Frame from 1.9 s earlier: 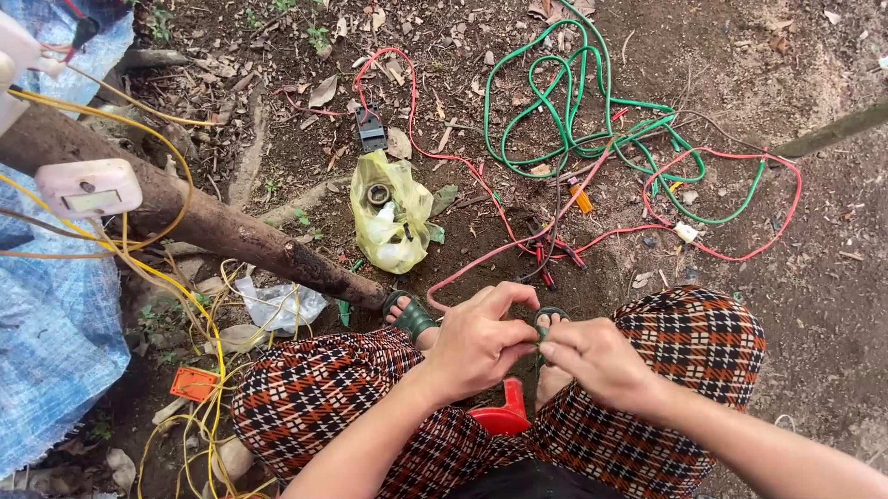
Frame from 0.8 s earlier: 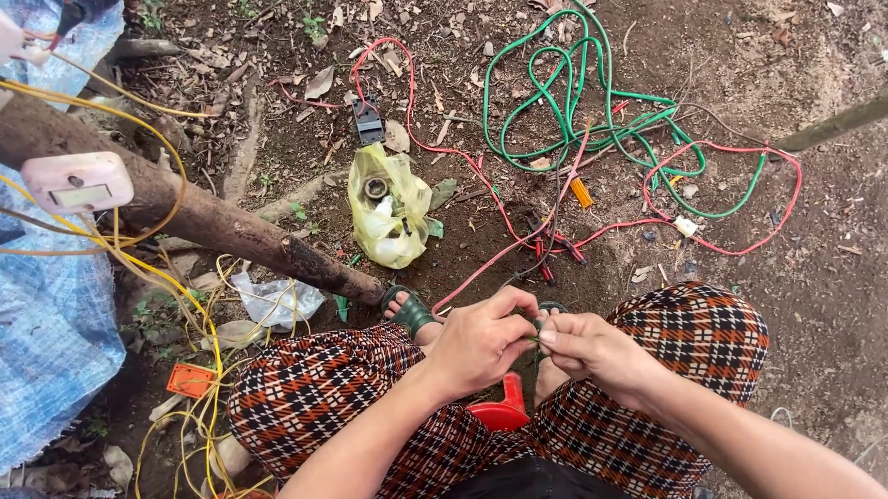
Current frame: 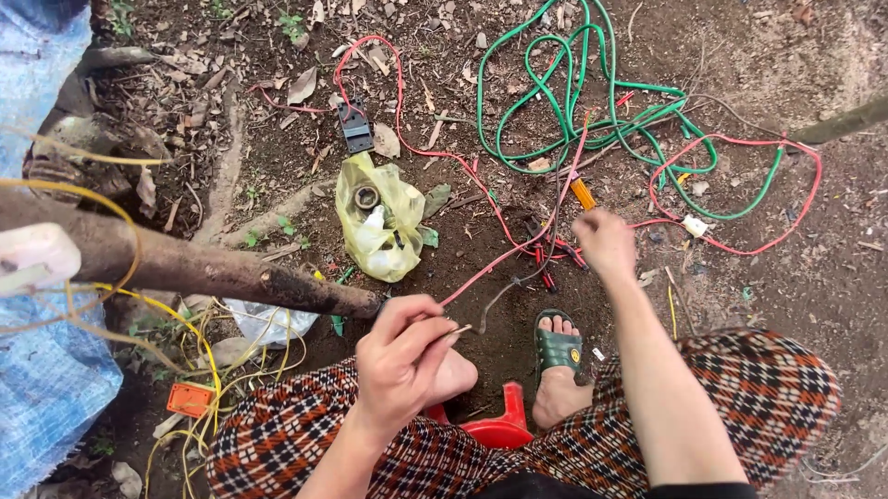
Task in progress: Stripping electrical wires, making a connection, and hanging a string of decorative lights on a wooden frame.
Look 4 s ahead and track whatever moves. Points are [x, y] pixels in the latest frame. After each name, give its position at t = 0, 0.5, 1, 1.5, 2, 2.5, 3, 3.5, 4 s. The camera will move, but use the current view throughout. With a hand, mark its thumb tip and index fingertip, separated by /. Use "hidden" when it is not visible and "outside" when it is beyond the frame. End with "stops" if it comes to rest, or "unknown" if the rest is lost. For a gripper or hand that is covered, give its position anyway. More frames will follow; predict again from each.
red-handled pliers: [549, 252] [547, 254] [563, 255] [705, 317] [615, 373] [557, 359] [546, 367] [557, 383] [553, 380]
red electrical cable with thin dark wire: [488, 268] [433, 226] [472, 211] [442, 262] [427, 282] [431, 278] [429, 278] [429, 273] [434, 279]
left hand: [448, 329]/[451, 324] [358, 309]/[352, 304] [402, 262]/[401, 251] [436, 321]/[436, 319] [459, 352]/[456, 348] [471, 365]/[468, 362] [474, 371]/[470, 366] [484, 365]/[483, 363] [479, 373]/[480, 368]
right hand: [573, 224]/[576, 219] [528, 278]/[550, 282] [558, 259]/[573, 272] [620, 377]/[628, 369] [584, 396]/[562, 364] [603, 363]/[580, 344] [615, 376]/[589, 360] [581, 416]/[556, 385] [610, 381]/[581, 361]

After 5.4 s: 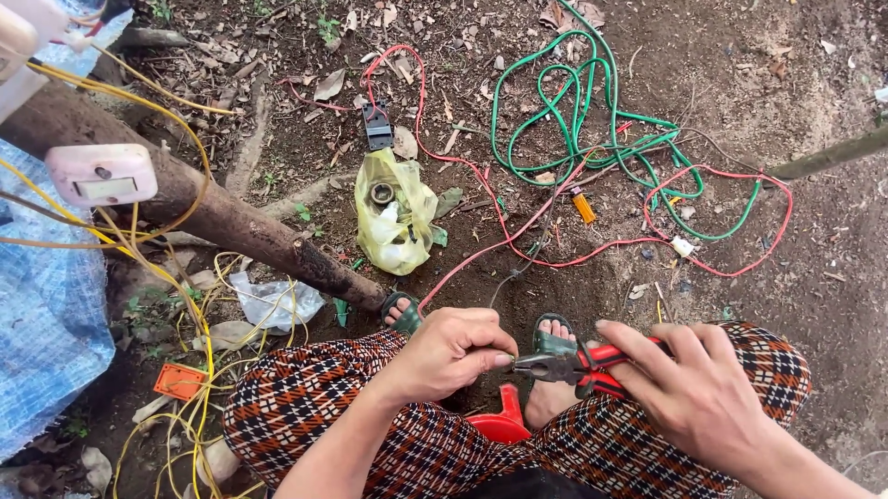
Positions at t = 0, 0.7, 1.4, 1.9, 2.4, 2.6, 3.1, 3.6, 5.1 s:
red-handled pliers: [579, 367] [566, 228] [571, 244] stops
red electrical cable with thin dark wire: [475, 255] [495, 246] [506, 243] [496, 249] [496, 248] [487, 247] [488, 234] [473, 209] [483, 230]
left hand: [511, 357]/[515, 354] [466, 281]/[474, 284] [474, 284]/[483, 292] [497, 313]/[483, 327] [501, 326]/[490, 335] [504, 336]/[506, 337] [500, 321]/[488, 346] [463, 286]/[456, 310] [459, 283]/[460, 265]
right hand: [626, 376]/[614, 361] [569, 268]/[572, 249] [489, 297]/[476, 280] [502, 315]/[501, 315] [510, 321]/[510, 320] [514, 326]/[514, 326] [505, 328]/[509, 326] [495, 262]/[488, 261] [465, 282]/[464, 277]

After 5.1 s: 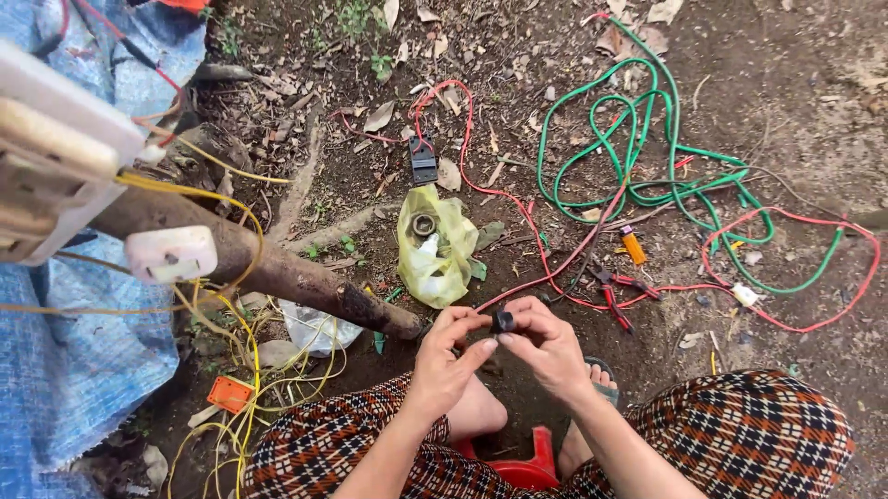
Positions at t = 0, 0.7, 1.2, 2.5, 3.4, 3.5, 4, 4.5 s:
red electrical cable with thin dark wire: [522, 287] [553, 317] [531, 311] [535, 315] [541, 311] [543, 310] [537, 315] [552, 308]
black electrical tape: [502, 322] [540, 383] hidden [537, 379] [519, 357] [508, 343] [492, 331] [501, 341]
left hand: [493, 342]/[495, 321] [538, 387]/[539, 389] [541, 419]/[535, 420] [535, 381]/[535, 382] [525, 368]/[521, 364] [513, 351]/[511, 359] [497, 335]/[493, 343] [499, 336]/[498, 350]
right hand: [499, 338]/[499, 332] [563, 390]/[557, 383] [582, 372]/[579, 373] [560, 388]/[552, 379] [576, 328]/[593, 319] [575, 329]/[575, 320] [564, 327]/[548, 308] [515, 362]/[516, 359]

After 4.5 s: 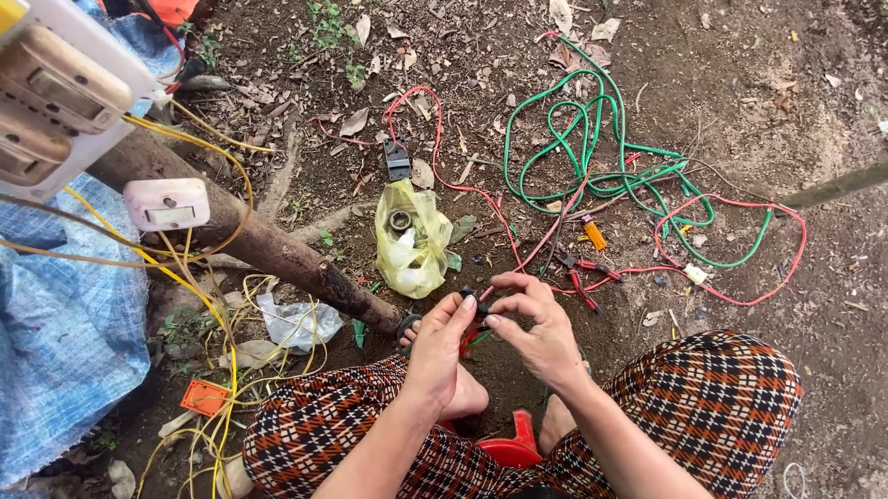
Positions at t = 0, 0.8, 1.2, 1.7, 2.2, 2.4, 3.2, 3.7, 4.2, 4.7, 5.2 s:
black electrical tape: [475, 302] [484, 312] [486, 317] [488, 317] [506, 323] [500, 321] [493, 318] [501, 323] [492, 313] [498, 321] [505, 319]
left hand: [473, 300]/[472, 311] [489, 316]/[489, 326] [493, 319]/[497, 320] [488, 321]/[489, 318] [501, 332]/[505, 321] [492, 324]/[496, 320] [488, 321]/[491, 317] [498, 327]/[501, 324] [484, 319]/[488, 312] [494, 324]/[498, 320] [498, 325]/[501, 326]
right hand: [488, 319]/[489, 317] [513, 323]/[515, 317] [505, 321]/[506, 315] [511, 327]/[509, 322] [514, 326]/[509, 326] [512, 324]/[508, 324] [497, 320]/[498, 314] [510, 324]/[508, 323] [517, 318]/[519, 311] [504, 321]/[504, 314] [524, 303]/[523, 302]

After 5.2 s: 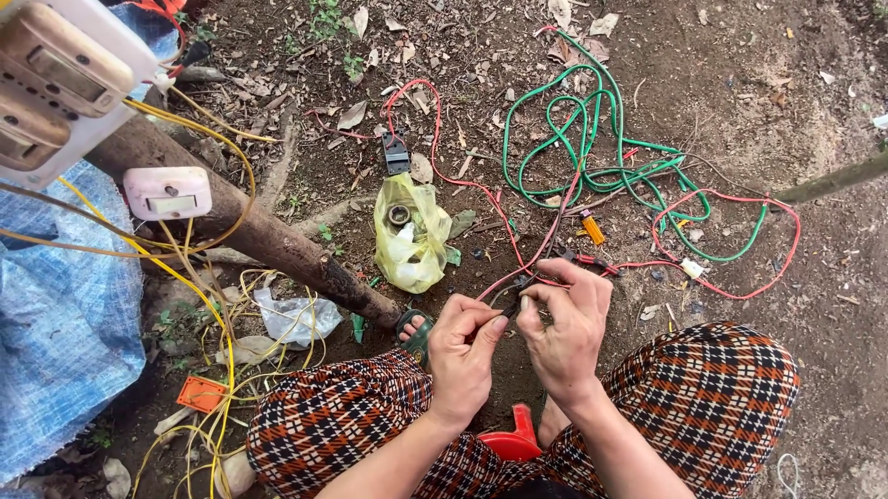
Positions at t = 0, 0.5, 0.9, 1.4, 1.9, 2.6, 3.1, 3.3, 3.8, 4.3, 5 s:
black electrical tape: [509, 310] [494, 302] [509, 307] [520, 311] [497, 299] [514, 323] [517, 317] [518, 316] [521, 322] [517, 331] [506, 307]
left hand: [503, 317]/[504, 317] [485, 307]/[488, 306] [497, 315]/[501, 316] [504, 324]/[505, 326] [483, 310]/[483, 309] [506, 324]/[509, 328] [500, 322]/[503, 324] [501, 323]/[503, 324] [508, 327]/[510, 329] [515, 334]/[515, 337] [516, 330]/[512, 324]
right hand: [528, 294]/[527, 293] [543, 290]/[527, 277] [526, 299]/[524, 303] [544, 295]/[543, 296] [597, 290]/[593, 261] [523, 318]/[513, 312] [563, 282]/[565, 288] [564, 285]/[566, 293] [565, 284]/[582, 292] [531, 337]/[523, 334] [523, 320]/[526, 319]

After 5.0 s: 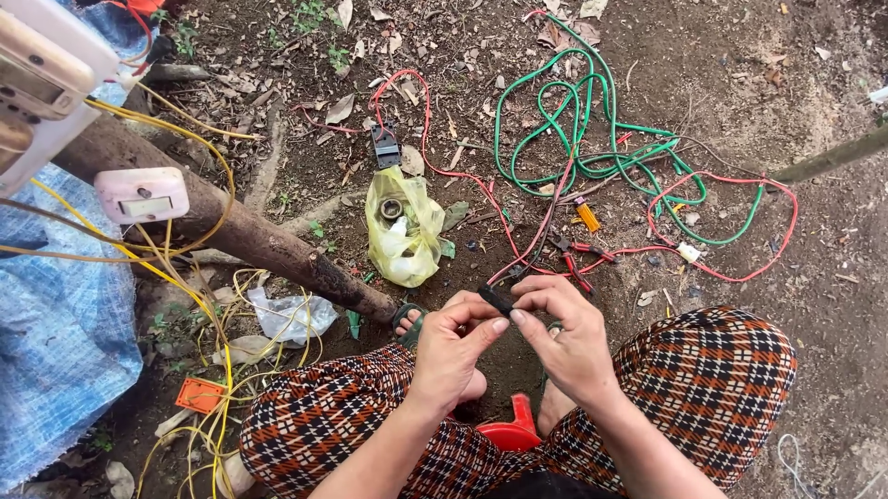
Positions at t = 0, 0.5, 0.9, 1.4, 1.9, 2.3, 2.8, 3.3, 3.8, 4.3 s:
red electrical cable with thin dark wire: [512, 266] [505, 265] [500, 269] [500, 269] [499, 270] [499, 273] [503, 283] [504, 299] [501, 304] [493, 307]
black electrical tape: [497, 301] [490, 310] [503, 321] [501, 323] [514, 331] [519, 325] [507, 371] [475, 395] [472, 394] [459, 401]
left hand: [507, 323]/[504, 317] [503, 326]/[509, 321] [507, 335]/[503, 340] [512, 338]/[516, 337] [515, 345]/[515, 345] [524, 345]/[525, 340] [468, 343]/[460, 338] [464, 377]/[461, 377] [452, 382]/[464, 376] [449, 393]/[455, 388]
right hand: [514, 313]/[516, 312] [513, 321]/[514, 329] [520, 326]/[518, 333] [522, 338]/[521, 342] [537, 351]/[531, 352] [525, 337]/[527, 337] [508, 378]/[510, 379] [470, 400]/[472, 403] [470, 403]/[461, 402] [463, 411]/[450, 409]

